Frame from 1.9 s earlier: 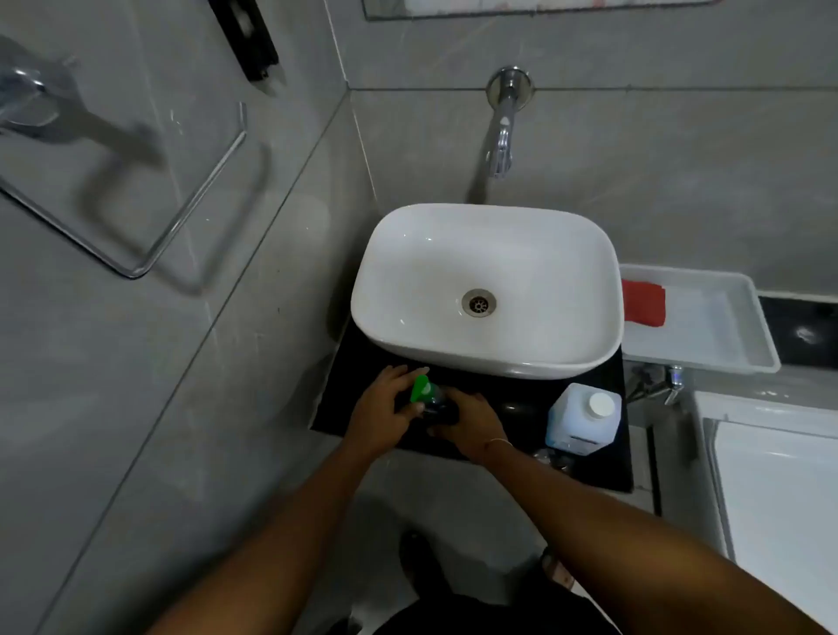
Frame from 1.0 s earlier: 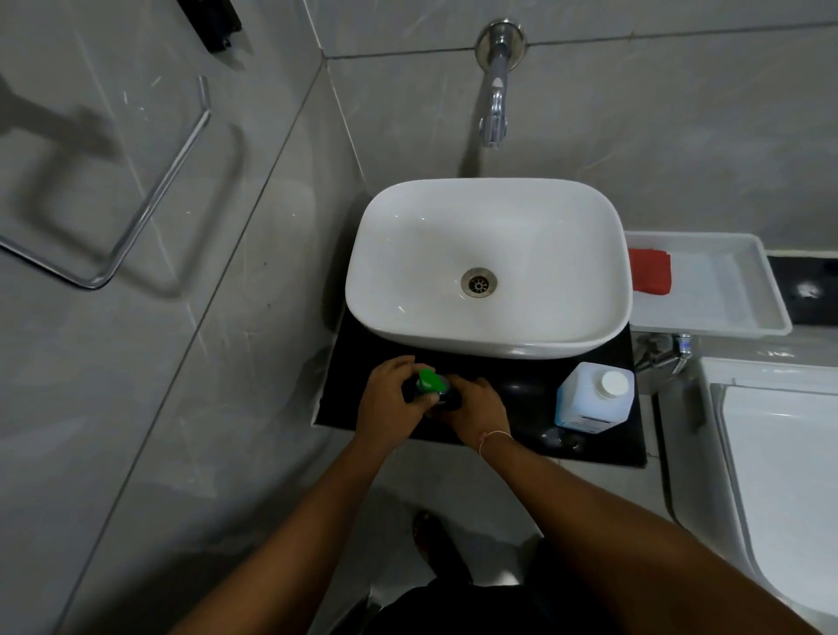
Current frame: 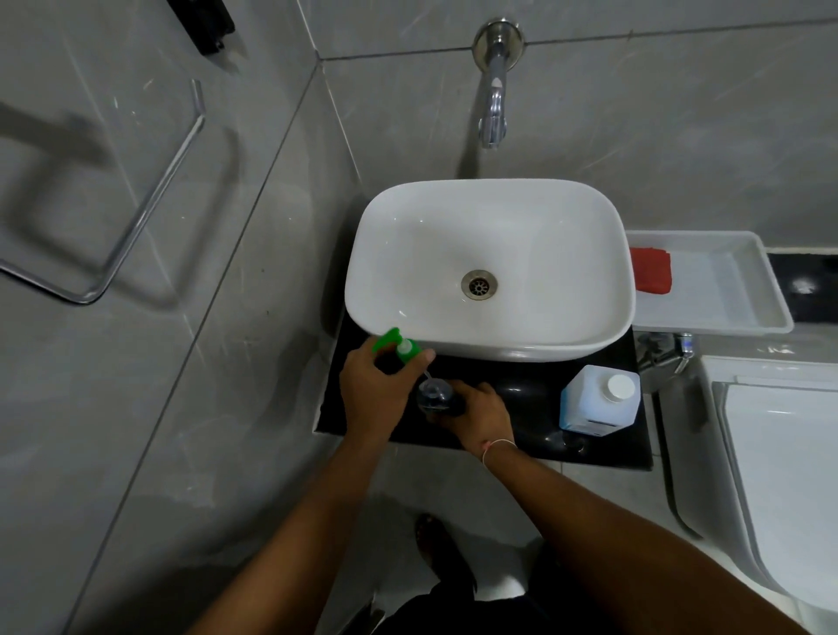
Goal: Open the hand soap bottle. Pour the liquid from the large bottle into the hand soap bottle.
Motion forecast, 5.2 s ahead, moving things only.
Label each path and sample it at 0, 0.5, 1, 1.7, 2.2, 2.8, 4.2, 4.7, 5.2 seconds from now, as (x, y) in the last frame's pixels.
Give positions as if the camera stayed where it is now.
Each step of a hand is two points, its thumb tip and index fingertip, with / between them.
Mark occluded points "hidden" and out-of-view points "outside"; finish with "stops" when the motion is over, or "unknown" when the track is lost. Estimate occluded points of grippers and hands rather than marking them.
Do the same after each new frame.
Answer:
green soap pump: (406, 348) (363, 358) (369, 363) (355, 364) stops
large translucent refill bottle: (600, 402) (600, 402) (600, 402) (600, 402) (604, 406) (590, 402) (583, 398) (588, 400) (592, 401)
small white screw cap: (621, 386) (621, 386) (621, 386) (621, 386) (618, 385) hidden (576, 370) (524, 407) (521, 409)
left hand: (431, 352)/(407, 345) (384, 362)/(363, 376) (383, 369)/(360, 373) (411, 365)/(404, 356) (617, 399)/(647, 366) (617, 411)/(657, 376) (584, 374)/(564, 367) (526, 420)/(517, 396) (448, 432)/(404, 387)
right hand: (429, 418)/(440, 386) (427, 418)/(440, 382) (428, 419)/(442, 384) (488, 442)/(507, 411) (581, 443)/(631, 396) (574, 425)/(603, 380) (579, 428)/(603, 382) (582, 428)/(601, 380) (577, 432)/(595, 383)

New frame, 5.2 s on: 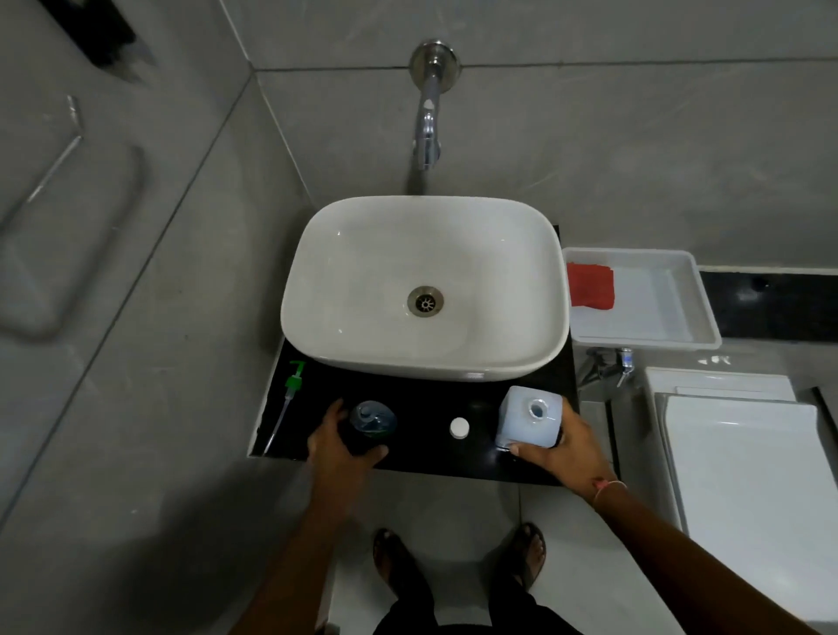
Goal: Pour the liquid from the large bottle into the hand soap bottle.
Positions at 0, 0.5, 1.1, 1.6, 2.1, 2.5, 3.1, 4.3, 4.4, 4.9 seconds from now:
clear Dettol hand soap bottle: (369, 424) (375, 419) (485, 401) (526, 382) (514, 382) (508, 374) (506, 357) (500, 365) stops
large translucent refill bottle: (529, 420) (537, 413) (651, 265) (672, 232) (673, 207) (674, 182) (678, 155) (682, 137) (683, 138) (677, 132)
left hand: (387, 454)/(344, 408) (402, 441)/(386, 410) (512, 434)/(494, 365) (544, 420)/(520, 342) (540, 420)/(516, 336) (534, 414)/(512, 333) (533, 396)/(514, 317) (529, 406)/(509, 325) stops
right hand: (511, 454)/(530, 403) (503, 445)/(543, 394) (623, 312)/(694, 205) (682, 275)/(722, 149) (688, 242)/(715, 125) (689, 218)/(710, 106) (667, 193)/(712, 68) (662, 187)/(715, 62) (661, 184)/(714, 60) (655, 183)/(710, 57)

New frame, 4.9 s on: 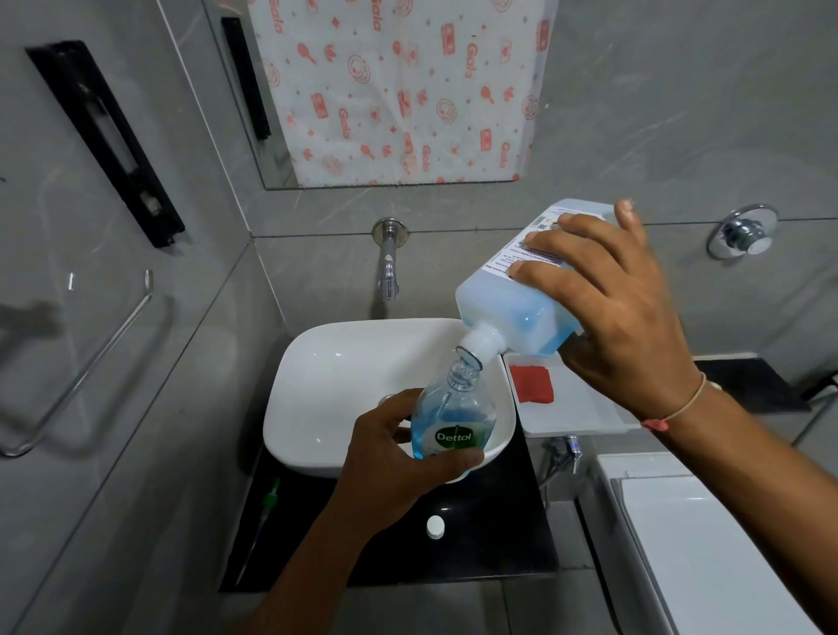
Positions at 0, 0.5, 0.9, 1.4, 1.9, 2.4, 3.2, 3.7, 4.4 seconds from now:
large translucent refill bottle: (532, 283) (527, 279) (526, 276) (525, 274) (524, 269) (521, 265) (520, 259) (522, 255) (524, 246)
left hand: (476, 452)/(455, 399) (475, 448)/(455, 401) (476, 447)/(456, 401) (477, 449)/(458, 395) (476, 442)/(458, 389) (474, 437)/(456, 385) stops
right hand: (523, 309)/(526, 258) (525, 300)/(521, 254) (525, 296)/(520, 254) (523, 294)/(518, 253) (513, 294)/(515, 247) (512, 287)/(511, 245) (511, 277)/(511, 240) (511, 277)/(512, 238) (511, 266)/(511, 234)

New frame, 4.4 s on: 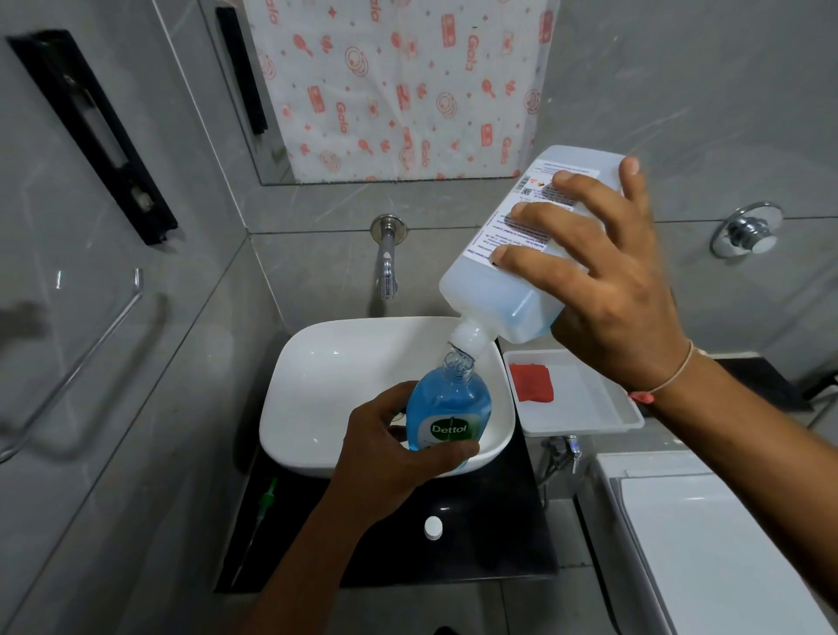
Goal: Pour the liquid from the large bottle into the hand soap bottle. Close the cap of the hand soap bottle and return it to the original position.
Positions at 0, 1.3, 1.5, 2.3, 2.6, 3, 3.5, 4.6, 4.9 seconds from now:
green soap pump: (266, 501) (266, 501) (266, 501) (266, 501) (266, 501) (266, 501) (269, 498) (361, 482) (367, 500)
clear Dettol hand soap bottle: (448, 410) (431, 436) (412, 461) (369, 513) (370, 515) (375, 515) (373, 515) (383, 517) (382, 518)
large translucent refill bottle: (525, 247) (491, 390) (498, 475) (501, 495) stops
left hand: (476, 442)/(456, 385) (458, 469)/(437, 417) (440, 493)/(420, 445) (388, 544)/(377, 500) (384, 547)/(377, 507) (308, 538)/(312, 504) (275, 512)/(265, 506) (372, 504)/(364, 477) (365, 524)/(366, 488)
right hand: (511, 267)/(512, 234) (473, 439)/(495, 363) (482, 511)/(493, 442) (525, 599)/(526, 566) (419, 573)/(412, 536) (381, 546)/(387, 494) (362, 542)/(372, 503) stops

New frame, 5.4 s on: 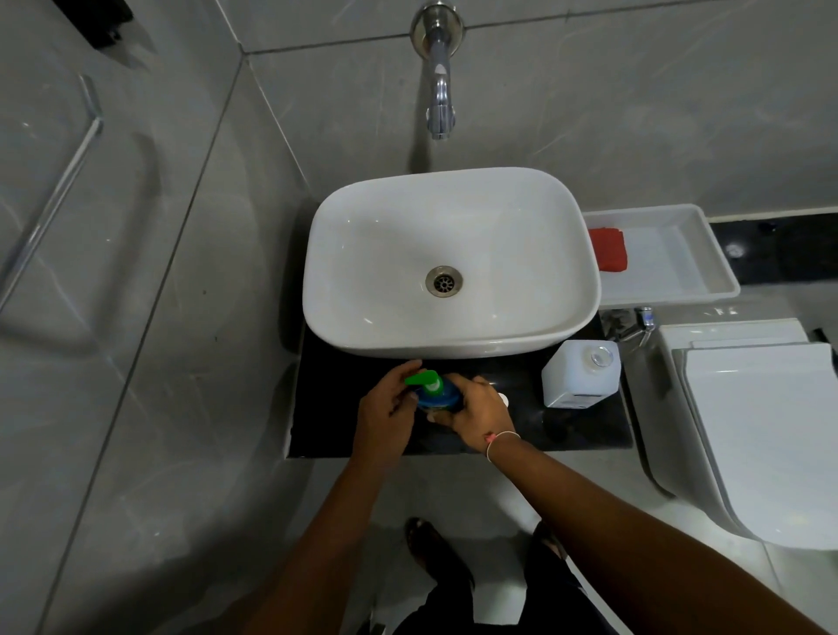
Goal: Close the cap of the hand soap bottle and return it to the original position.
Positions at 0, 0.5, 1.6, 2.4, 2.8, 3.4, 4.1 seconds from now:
green soap pump: (428, 382) (429, 377) (436, 383) (432, 381) (433, 382) (386, 393) (274, 388)
clear Dettol hand soap bottle: (440, 397) (437, 395) (434, 398) (437, 399) (438, 395) (393, 402) (297, 394)
left hand: (415, 399)/(421, 367) (435, 398)/(426, 374) (431, 403)/(429, 360) (445, 387)/(427, 356) (437, 392)/(437, 354) (337, 467)/(314, 435) (346, 477)/(319, 438)
right hand: (426, 415)/(437, 377) (427, 414)/(437, 378) (428, 414)/(436, 378) (431, 414)/(437, 379) (427, 415)/(437, 378) (398, 421)/(400, 384) (312, 415)/(311, 378)

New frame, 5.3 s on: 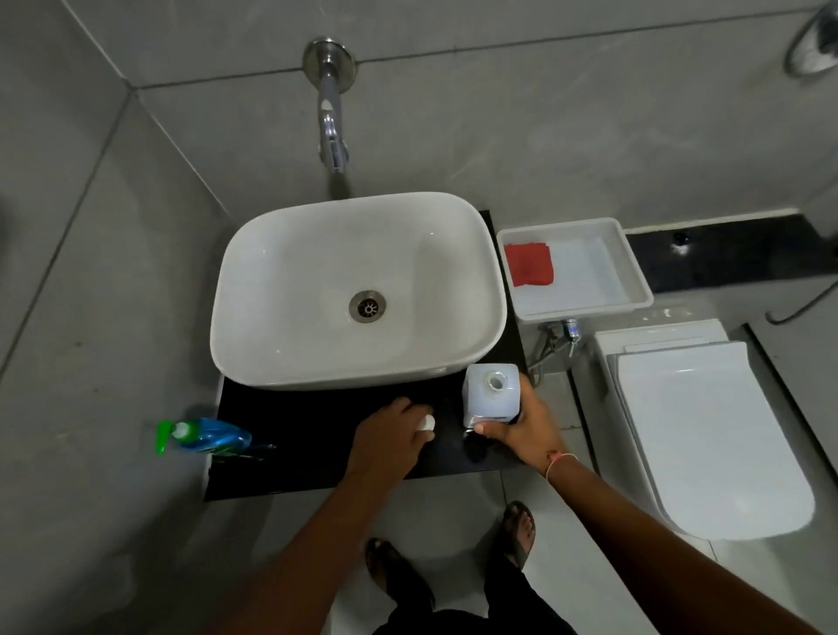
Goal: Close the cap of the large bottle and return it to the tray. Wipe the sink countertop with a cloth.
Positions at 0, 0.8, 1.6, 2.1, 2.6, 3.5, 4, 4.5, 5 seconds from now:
large translucent refill bottle: (491, 395) (492, 400) (499, 399) (551, 400) (660, 313) (595, 236) stops
small white screw cap: (427, 423) hidden hidden hidden (685, 293) (607, 213) (612, 206) stops
folded red cloth: (529, 263) (529, 263) (529, 263) (529, 263) (529, 263) (529, 263) (529, 263) (521, 261) (584, 272)
left hand: (432, 431)/(431, 408) (497, 415)/(526, 369) (510, 402)/(505, 368) (565, 389)/(555, 349) (558, 320)/(542, 285) (535, 302)/(513, 289) (528, 310)/(512, 285) (526, 313)/(509, 288) (549, 375)/(536, 353)
right hand: (475, 431)/(495, 373) (467, 430)/(484, 379) (473, 429)/(485, 382) (517, 431)/(544, 380) (643, 338)/(658, 302) (590, 257)/(601, 226) (565, 286)/(569, 268) (529, 279)/(514, 256) (581, 292)/(585, 269)

